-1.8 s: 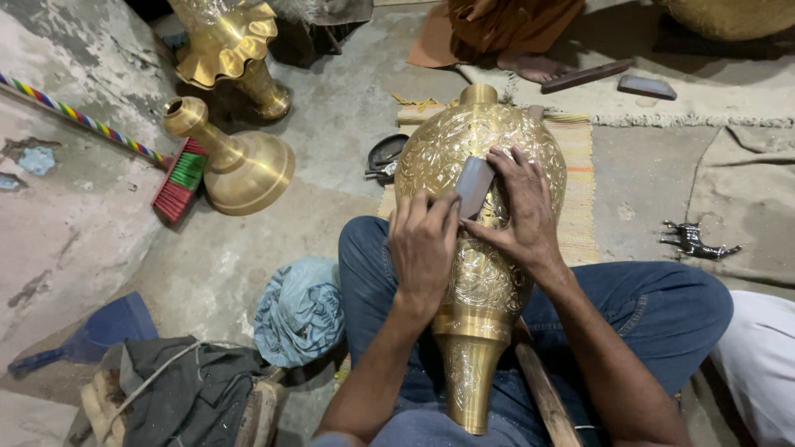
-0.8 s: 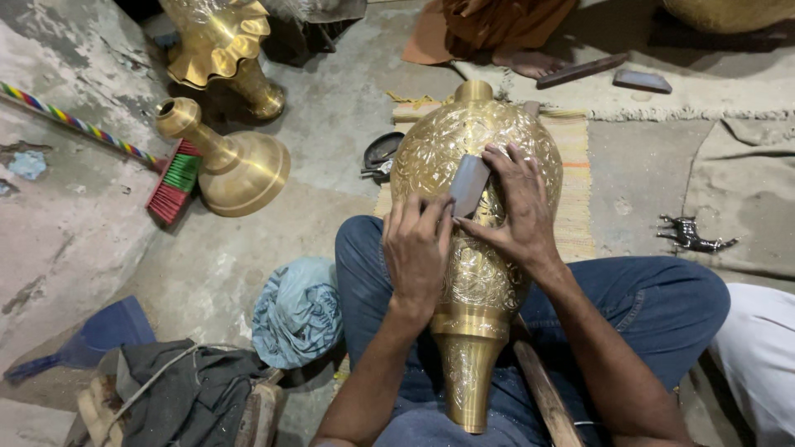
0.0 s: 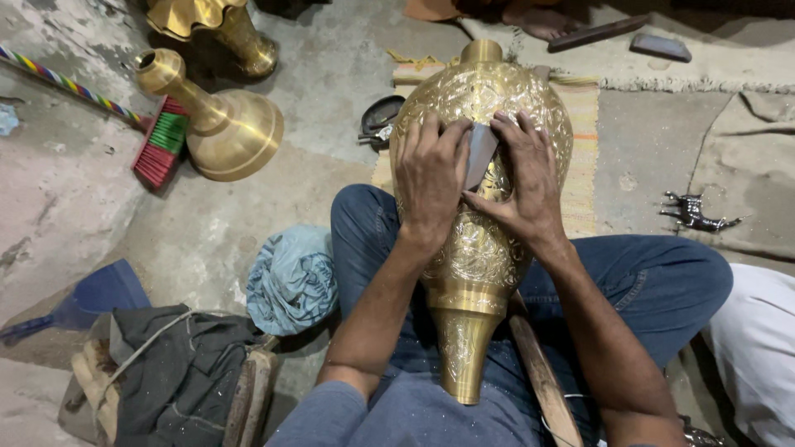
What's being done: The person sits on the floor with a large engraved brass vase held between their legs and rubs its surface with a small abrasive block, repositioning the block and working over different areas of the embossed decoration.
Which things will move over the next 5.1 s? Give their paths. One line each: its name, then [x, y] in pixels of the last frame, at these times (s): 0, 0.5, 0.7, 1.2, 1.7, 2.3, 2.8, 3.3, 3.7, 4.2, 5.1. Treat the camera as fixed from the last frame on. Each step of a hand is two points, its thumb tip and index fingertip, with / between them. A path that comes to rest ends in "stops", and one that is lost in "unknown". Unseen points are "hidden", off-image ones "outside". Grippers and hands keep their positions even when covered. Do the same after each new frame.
left hand: [467, 141]/[460, 124] [466, 147]/[457, 129] [453, 179]/[447, 164] [452, 183]/[448, 166] [455, 184]/[449, 164] [463, 164]/[456, 149] [462, 169]/[455, 152] [459, 175]/[452, 161] [457, 180]/[452, 162] [455, 178]/[450, 162] [463, 153]/[457, 137]

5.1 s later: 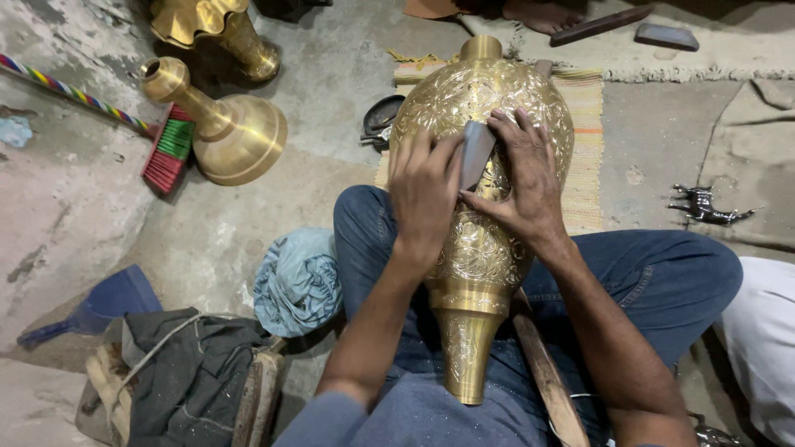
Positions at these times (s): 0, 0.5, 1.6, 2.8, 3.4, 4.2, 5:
left hand: [462, 152]/[456, 136] [462, 154]/[455, 141] [456, 180]/[449, 165] [468, 140]/[460, 125] [461, 161]/[463, 138] [459, 162]/[465, 146] [461, 160]/[460, 142]
right hand: [458, 199]/[494, 120] [457, 200]/[495, 120] [458, 199]/[494, 120] [458, 200]/[496, 119] [486, 146]/[485, 97] [485, 153]/[479, 137] [481, 152]/[476, 134]

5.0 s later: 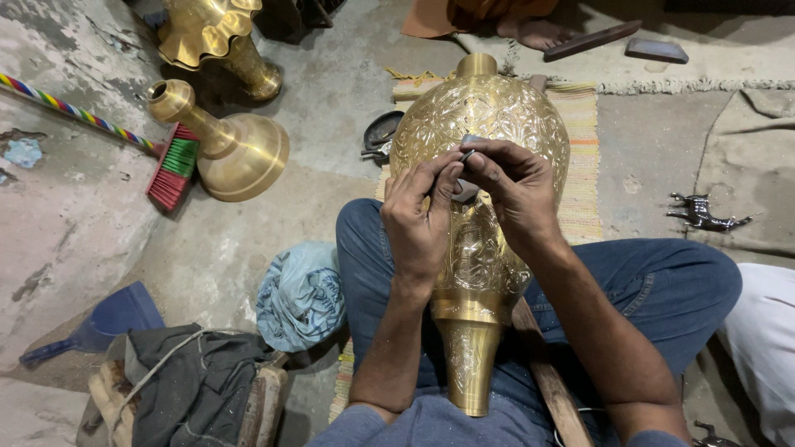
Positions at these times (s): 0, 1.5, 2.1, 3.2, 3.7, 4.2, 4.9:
grey abrasive stone block: [467, 173] [470, 148] stops
small metal engraving chisel: [463, 159] [447, 170] hidden hidden hidden hidden hidden
left hand: [460, 172]/[458, 155] [443, 181]/[442, 163] [452, 179]/[445, 159] [452, 176]/[446, 161] [452, 172]/[448, 154] [457, 169]/[450, 152] [456, 165]/[451, 149]
right hand: [479, 164]/[474, 147] [453, 190]/[486, 107] stops

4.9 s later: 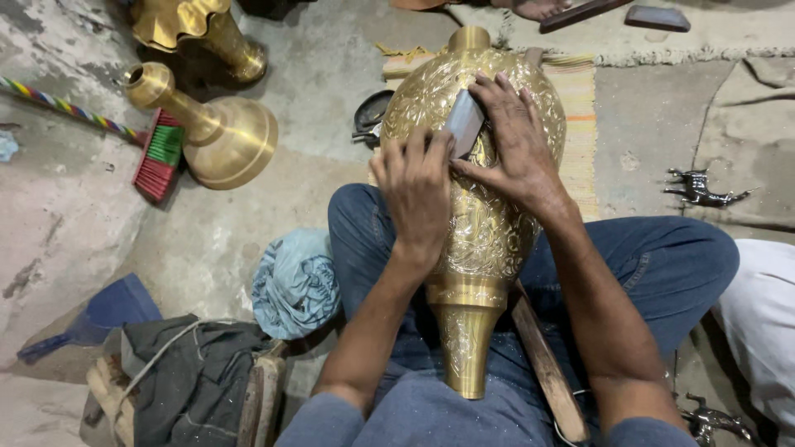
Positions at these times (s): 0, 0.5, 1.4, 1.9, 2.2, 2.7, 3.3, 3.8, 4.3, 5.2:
grey abrasive stone block: [463, 124] [467, 123] [462, 125] [458, 174] [460, 175] [458, 177] [463, 175] [461, 176] [460, 175] [463, 169]
left hand: [448, 147]/[443, 130] [451, 149]/[443, 132] [447, 155]/[442, 139] [449, 190]/[444, 174] [442, 208]/[438, 189] [443, 205]/[438, 188] [450, 189]/[444, 172] [443, 191]/[441, 177] [443, 190]/[440, 173] [446, 180]/[442, 164]
right hand: [448, 169]/[477, 84] [447, 170]/[478, 81] [448, 171]/[478, 85] [454, 226]/[462, 139] [452, 225]/[474, 127] [449, 228]/[470, 135] stops

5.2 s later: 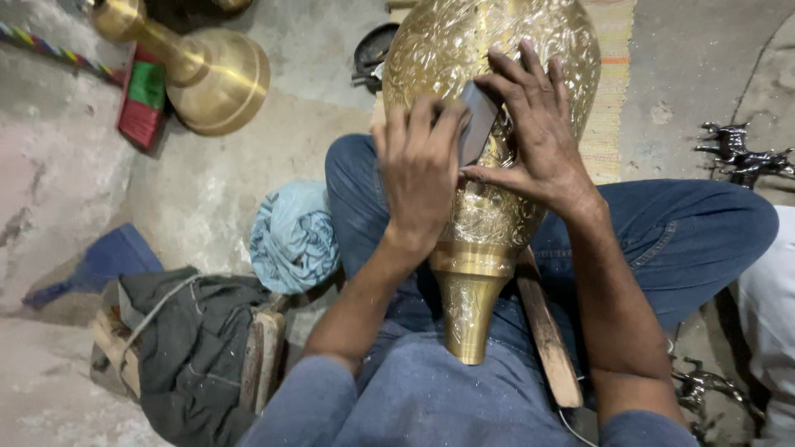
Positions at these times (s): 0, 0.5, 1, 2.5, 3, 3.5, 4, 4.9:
left hand: [455, 134]/[452, 116] [457, 140]/[451, 122] [454, 144]/[447, 129] [467, 103]/[461, 80] [482, 130]/[486, 121] [476, 127]/[478, 114] [481, 136]/[480, 114] [475, 138]/[474, 116]
right hand: [458, 185]/[480, 78] [458, 186]/[480, 80] [457, 184]/[479, 77] [457, 172]/[492, 67] [503, 132]/[507, 107] [498, 132]/[505, 117] [510, 126]/[512, 110] [503, 128]/[505, 113]

